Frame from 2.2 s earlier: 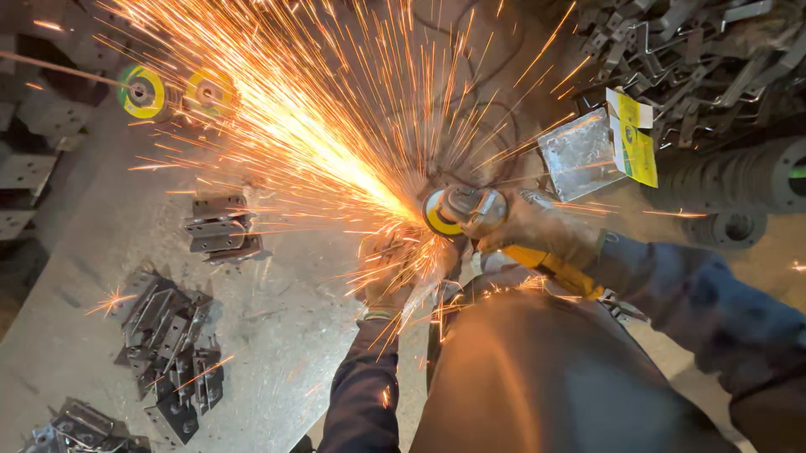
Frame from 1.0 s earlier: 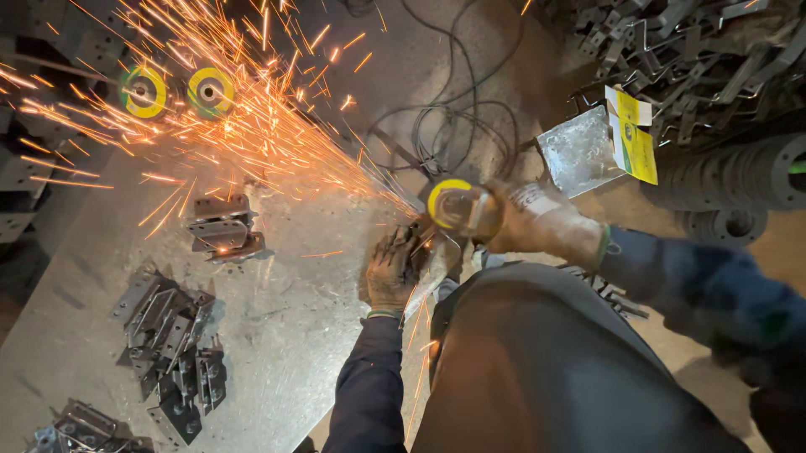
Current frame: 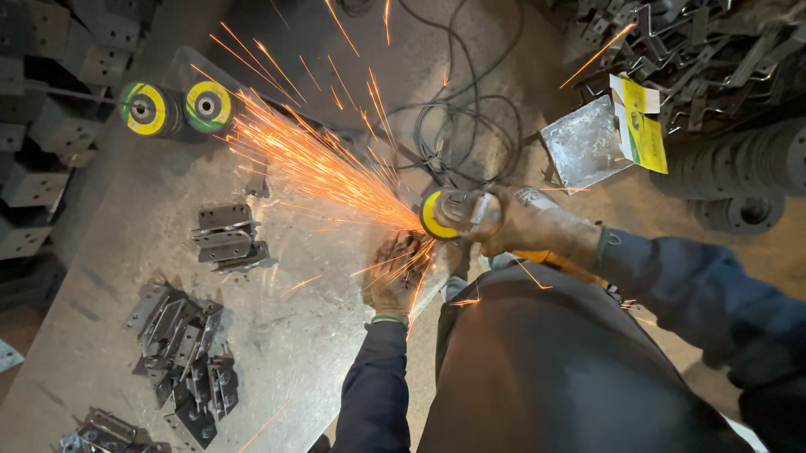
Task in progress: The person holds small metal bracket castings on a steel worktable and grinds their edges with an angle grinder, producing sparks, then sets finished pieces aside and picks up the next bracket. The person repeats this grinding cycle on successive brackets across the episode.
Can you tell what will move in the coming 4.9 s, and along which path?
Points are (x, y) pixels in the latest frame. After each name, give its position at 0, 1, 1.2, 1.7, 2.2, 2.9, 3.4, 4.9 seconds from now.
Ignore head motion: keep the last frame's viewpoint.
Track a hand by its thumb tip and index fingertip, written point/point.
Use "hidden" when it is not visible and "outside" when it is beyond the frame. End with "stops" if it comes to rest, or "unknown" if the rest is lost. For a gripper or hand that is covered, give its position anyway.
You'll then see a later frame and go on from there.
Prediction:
right hand: (479, 253)/(469, 204) (489, 247)/(477, 218) (488, 252)/(475, 219) (487, 250)/(474, 225) (487, 253)/(472, 225) (488, 249)/(473, 224) (482, 256)/(465, 227) (477, 248)/(463, 229)

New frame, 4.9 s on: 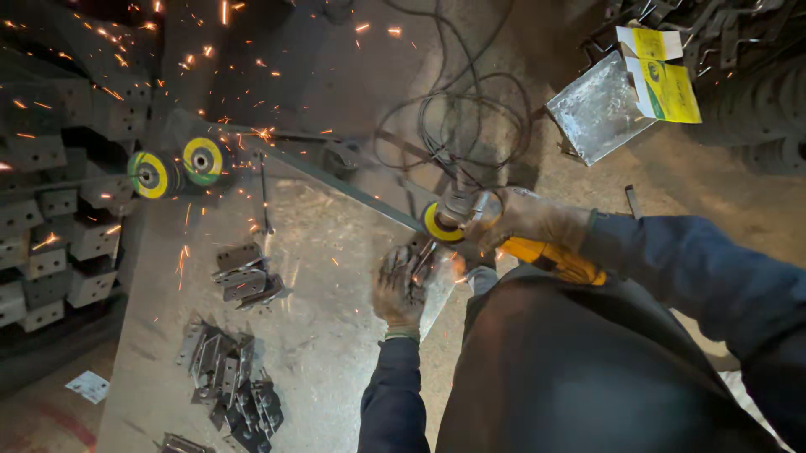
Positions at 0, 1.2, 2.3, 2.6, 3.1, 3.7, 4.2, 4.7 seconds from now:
yellow angle grinder: (485, 224) (483, 224) (484, 222) (480, 226) (489, 213) (475, 216) (469, 223) (468, 227)
left hand: (420, 268)/(412, 254) (417, 272)/(410, 256) (415, 268)/(409, 253) (414, 272)/(407, 254) (415, 265)/(408, 247) (424, 255)/(417, 241) stops
right hand: (479, 244)/(464, 226) (478, 247)/(467, 219) (475, 243)/(463, 225) (479, 252)/(463, 222) (487, 242)/(476, 208) (490, 252)/(475, 189) (484, 262)/(470, 199) (479, 266)/(469, 203)

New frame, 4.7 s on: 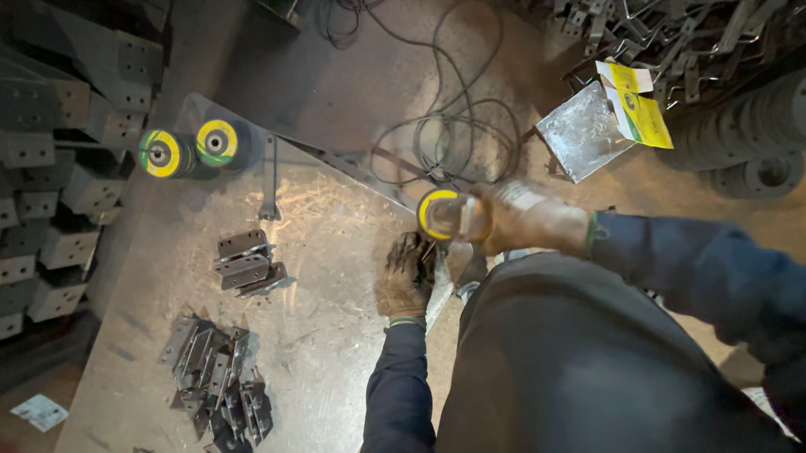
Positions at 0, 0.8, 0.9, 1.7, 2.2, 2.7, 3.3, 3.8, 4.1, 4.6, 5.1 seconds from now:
yellow angle grinder: (475, 219) (486, 215) (476, 223) (491, 217) (489, 220) (494, 220) (488, 222) (516, 200) (523, 199) (504, 217) (487, 218)
small dark metal bracket: (424, 253) (426, 249) (424, 253) (426, 246) (425, 248) (427, 244) (424, 248) (420, 248) (430, 261) (434, 257) (432, 270)
left hand: (425, 259)/(419, 240) (423, 258)/(419, 245) (424, 258)/(421, 246) (424, 260)/(415, 244) (428, 259)/(422, 240) (426, 260)/(420, 244) (423, 264)/(416, 248) (407, 259)/(385, 241) (424, 273)/(408, 256) (420, 264)/(414, 258) (421, 273)/(415, 267)
right hand: (486, 254)/(475, 197) (482, 247)/(469, 215) (481, 255)/(469, 204) (486, 240)/(473, 217) (486, 246)/(469, 220) (488, 238)/(482, 228) (483, 242)/(475, 240) (505, 220)/(496, 211) (509, 213)/(494, 200) (502, 226)/(488, 229) (485, 227)/(475, 238)

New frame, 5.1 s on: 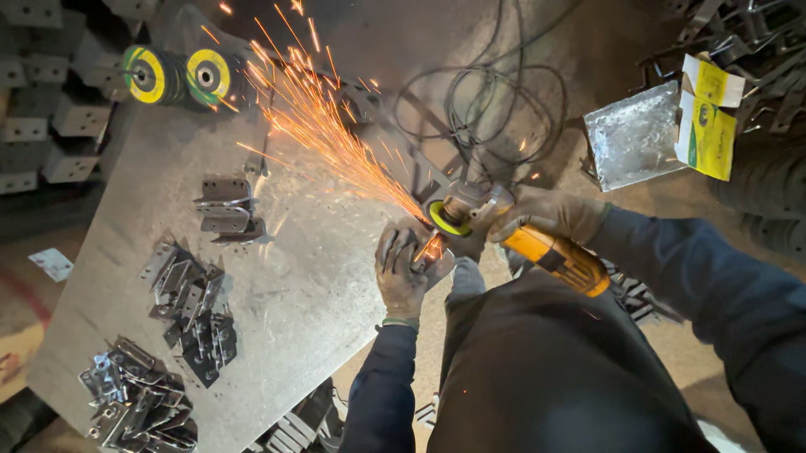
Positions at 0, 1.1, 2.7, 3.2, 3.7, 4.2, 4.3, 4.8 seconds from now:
yellow angle grinder: (501, 224) (526, 240) hidden hidden hidden (339, 186) (361, 184) (474, 199)
small dark metal bracket: (429, 252) (427, 251) hidden hidden hidden hidden (374, 246) (374, 246)
right hand: (496, 234)/(482, 240) (521, 257)/(502, 258) unknown

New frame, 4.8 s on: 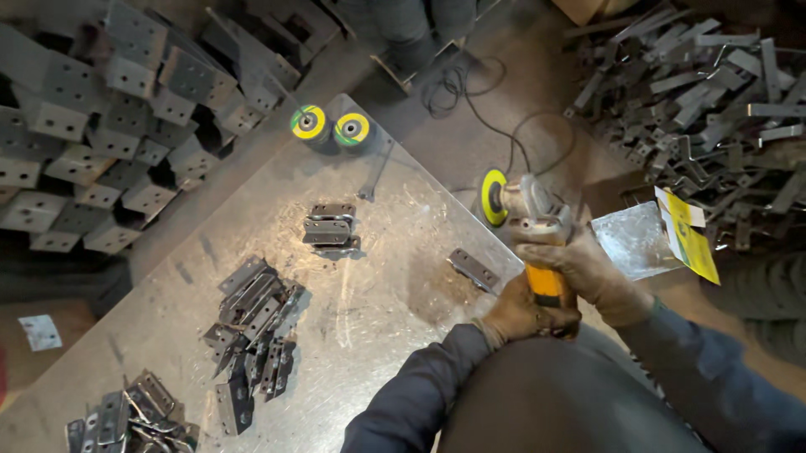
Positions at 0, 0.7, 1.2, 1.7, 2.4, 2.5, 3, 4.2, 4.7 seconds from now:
yellow angle grinder: (542, 233) (569, 231) (607, 248) (614, 262) (580, 270) (577, 267) (574, 264) (572, 268) (575, 273)
small dark metal bracket: (472, 269) (472, 269) (470, 289) (493, 266) (499, 266) (497, 264) (493, 271) stops
left hand: (574, 317)/(566, 294) (534, 300)/(537, 262) (455, 298)/(456, 276) (481, 291)/(476, 263) (485, 292)/(479, 270) (485, 294)/(479, 270) (483, 299)/(475, 269) (481, 302)/(475, 269) (484, 292)/(476, 270)
right hand: (523, 256)/(517, 233) (558, 253)/(550, 218) (588, 272)/(582, 233) (593, 285)/(582, 249) (571, 286)/(556, 266) (568, 285)/(550, 263) (561, 284)/(543, 260) (560, 285)/(551, 260) (566, 292)/(552, 267)

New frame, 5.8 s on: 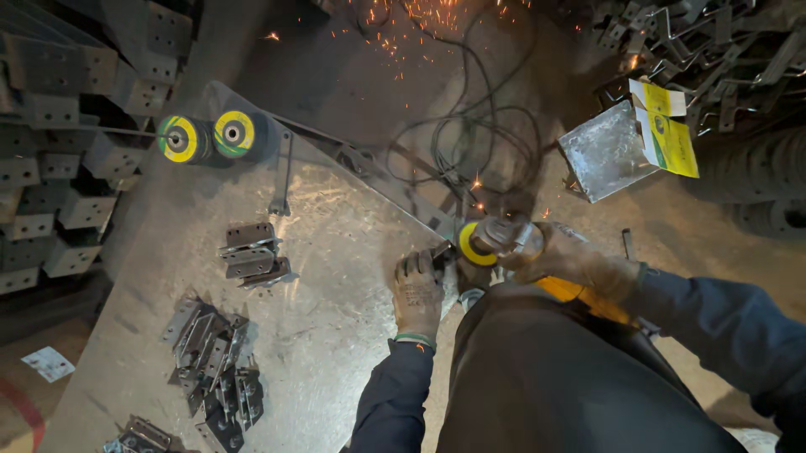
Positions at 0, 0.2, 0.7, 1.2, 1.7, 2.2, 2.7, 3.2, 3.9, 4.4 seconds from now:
yellow angle grinder: (526, 252) (519, 248) (516, 252) (504, 241) (504, 234) (495, 240) (494, 237) (494, 235) (493, 239) (506, 233)
right hand: (513, 280)/(494, 245) (509, 278)/(489, 244) (503, 278)/(483, 246) (502, 278)/(489, 227) (505, 273)/(496, 220) (493, 278)/(485, 222) (501, 276)/(496, 211) (503, 273)/(497, 217) (500, 276)/(490, 219) (504, 271)/(499, 220)

